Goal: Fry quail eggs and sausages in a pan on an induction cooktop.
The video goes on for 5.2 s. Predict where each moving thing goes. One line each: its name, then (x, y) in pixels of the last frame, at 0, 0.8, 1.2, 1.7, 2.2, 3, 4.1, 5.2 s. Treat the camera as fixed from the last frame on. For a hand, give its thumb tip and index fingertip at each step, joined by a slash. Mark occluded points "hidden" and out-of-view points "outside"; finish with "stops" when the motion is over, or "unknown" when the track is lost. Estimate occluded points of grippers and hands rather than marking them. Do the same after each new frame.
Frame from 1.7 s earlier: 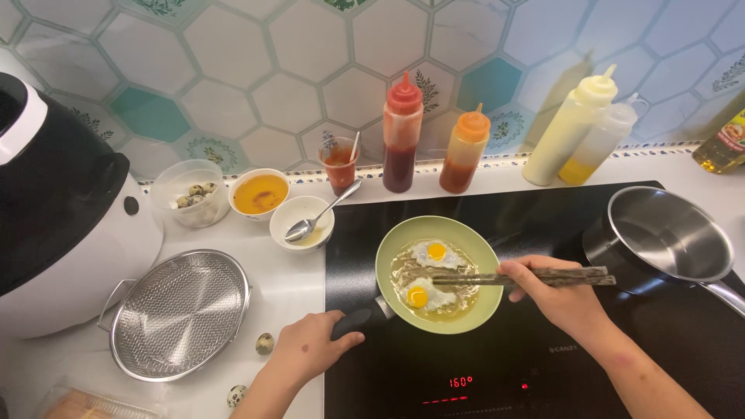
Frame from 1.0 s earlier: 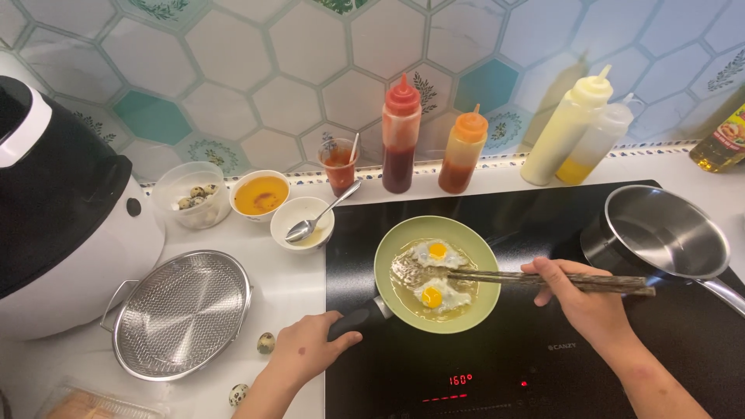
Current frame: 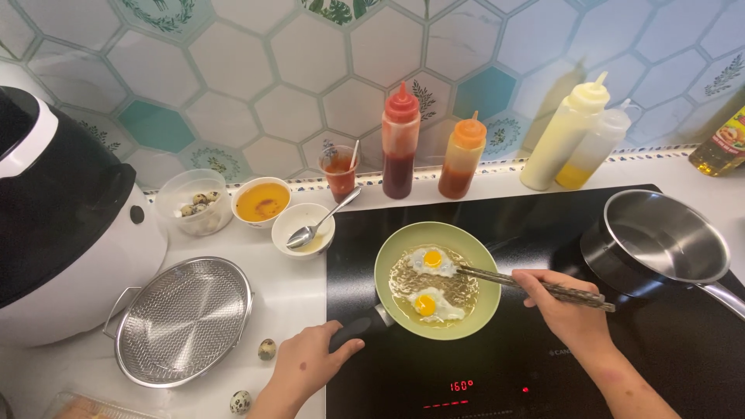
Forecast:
dark wooden chopsticks: (536, 287) (514, 277) (473, 276) (481, 274) (529, 276) (472, 286) (486, 277) (496, 267)
right hand: (520, 279)/(517, 273) (499, 270)/(493, 262) (457, 271)/(454, 266) (464, 273)/(458, 265) (515, 263)/(509, 264) (452, 286)/(450, 273) (468, 276)/(463, 266) (492, 251)/(479, 258)

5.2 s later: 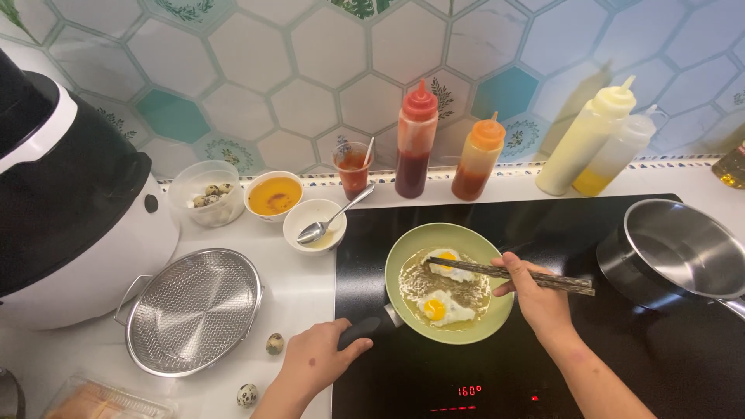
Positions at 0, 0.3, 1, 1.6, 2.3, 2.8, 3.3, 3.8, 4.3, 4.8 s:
dark wooden chopsticks: (510, 274) (503, 269) (543, 288) (539, 294) (565, 295) (579, 312) (540, 300) (564, 302) (570, 310) (573, 308)
left hand: (370, 344)/(347, 340) (370, 344)/(348, 341) (370, 344)/(345, 344) (366, 352)/(344, 333) outside/(446, 410) (430, 380)/(405, 378) (353, 347)/(334, 332) (356, 349)/(336, 335) (358, 346)/(350, 319) (356, 350)/(346, 330)
right hand: (507, 257)/(492, 263) (494, 262)/(487, 257) (538, 266)/(523, 280) (526, 280)/(520, 279) (569, 270)/(545, 281) (574, 294)/(556, 299) (529, 286)/(521, 286) (562, 280)/(543, 286) (569, 287)/(547, 296) (572, 286)/(551, 294)

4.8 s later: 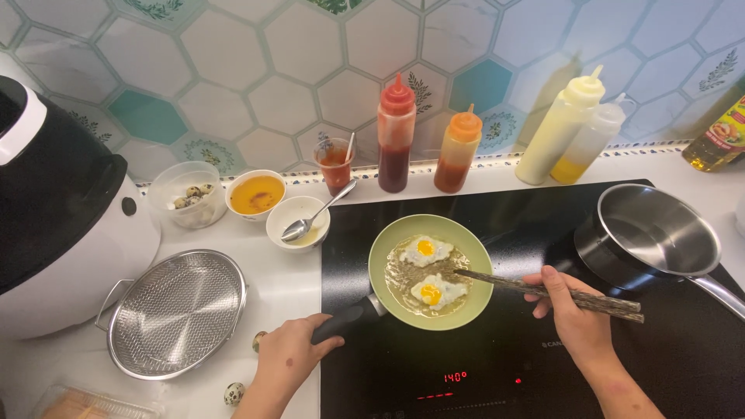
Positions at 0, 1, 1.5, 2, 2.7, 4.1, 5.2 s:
dark wooden chopsticks: (548, 292) (466, 282) (533, 274) (520, 278) (514, 282) (518, 240) (741, 183)
round steel mesh strainer: (177, 314) (177, 314) (177, 314) (177, 314) (177, 314) (188, 317) (516, 205)
left hand: (341, 344)/(331, 325) (342, 345)/(327, 323) (342, 346)/(327, 329) (343, 345)/(328, 324) (342, 346)/(326, 324) (144, 362)/(142, 366) (460, 201)/(462, 203)
right hand: (547, 271)/(528, 280) (446, 282)/(445, 272) (520, 259)/(514, 263) (510, 264)/(503, 265) (505, 266)/(497, 268) (520, 215)/(497, 228) outside/(726, 171)

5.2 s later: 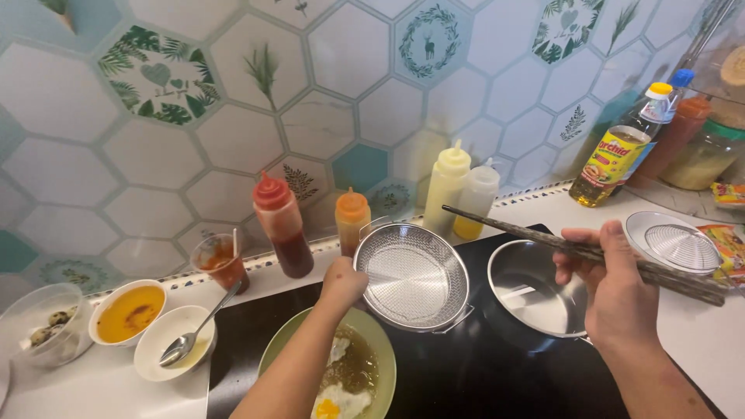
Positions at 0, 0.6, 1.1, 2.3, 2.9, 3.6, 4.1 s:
dark wooden chopsticks: (582, 251) (567, 244) (540, 247) (420, 369) (392, 372) (435, 337) (360, 352)
fried quail egg: (338, 348) (338, 348) (338, 348) (338, 348) (324, 339) (351, 322) (322, 341)
left hand: (361, 277)/(366, 277) (374, 275)/(372, 277) (371, 238)/(364, 256) outside outside outside outside
right hand: (617, 224)/(569, 238) (591, 219)/(551, 234) (570, 223)/(535, 238) (405, 360)/(403, 350) (378, 360)/(379, 357) (452, 313)/(427, 325) (352, 343)/(347, 340)

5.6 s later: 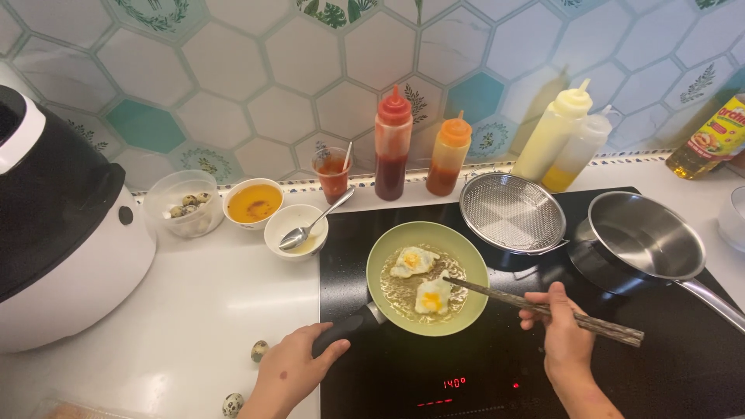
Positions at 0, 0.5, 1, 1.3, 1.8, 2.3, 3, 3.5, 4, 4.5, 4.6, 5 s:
dark wooden chopsticks: (542, 308) (510, 316) (485, 291) (373, 277) (233, 309) (261, 294) (293, 262) (314, 263) (277, 207) (309, 209) (308, 198) (443, 193)
clear plastic box of sliced sausages: (76, 412) (76, 412) (76, 412) (76, 412) outside (165, 315) (174, 318) (184, 320) (193, 322) (236, 310) (237, 310) (226, 309)
left hand: (346, 343)/(327, 329) (347, 344)/(328, 327) (331, 339)/(314, 323) (117, 399)/(147, 346) (132, 404)/(123, 385) (190, 290)/(171, 308) (150, 322)/(163, 330) (222, 315)/(239, 309) (124, 338)/(113, 318) (167, 358)/(146, 346) (171, 358)/(149, 345) (190, 327)/(138, 305)
right hand: (558, 286)/(530, 298) (504, 299)/(488, 305) (472, 274)/(460, 282) (341, 262)/(331, 247) (182, 339)/(189, 335) (220, 323)/(208, 307) (237, 289)/(253, 287) (252, 292)/(265, 283) (253, 216)/(286, 231) (286, 219)/(319, 238) (286, 211)/(312, 230) (423, 167)/(414, 196)

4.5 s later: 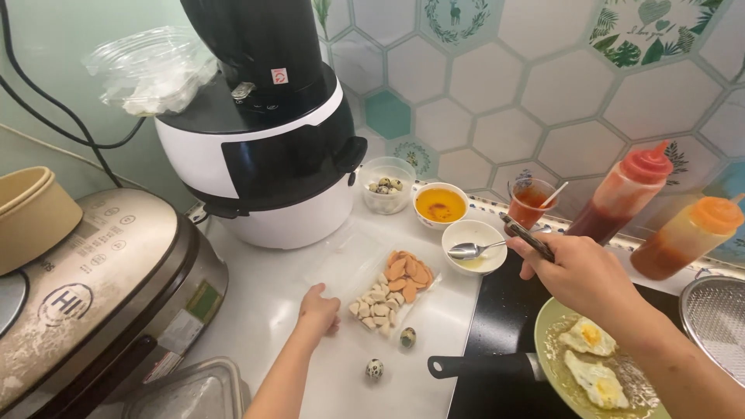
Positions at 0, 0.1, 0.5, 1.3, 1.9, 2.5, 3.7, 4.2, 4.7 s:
dark wooden chopsticks: (536, 244) (544, 235) (728, 299) (726, 404) (694, 357) (612, 312) (689, 413) (683, 391) (685, 397)
fried quail egg: (597, 382) (597, 382) (597, 382) (597, 382) (597, 382) (597, 382) (597, 382) (585, 370) (594, 382)
left hand: (333, 302)/(319, 284) (335, 304)/(321, 285) (367, 290)/(339, 254) (317, 267)/(315, 256) (339, 305)/(364, 268) (320, 290)/(332, 295) (490, 363)/(479, 341) (488, 367)/(483, 343) (490, 369)/(488, 343)
right hand: (512, 245)/(531, 275) (519, 239)/(528, 265) (713, 258)/(672, 282) (707, 388)/(693, 379) (699, 344)/(682, 339) (602, 298)/(586, 296) (663, 404)/(657, 387) (664, 383)/(654, 366) (656, 392)/(642, 371)

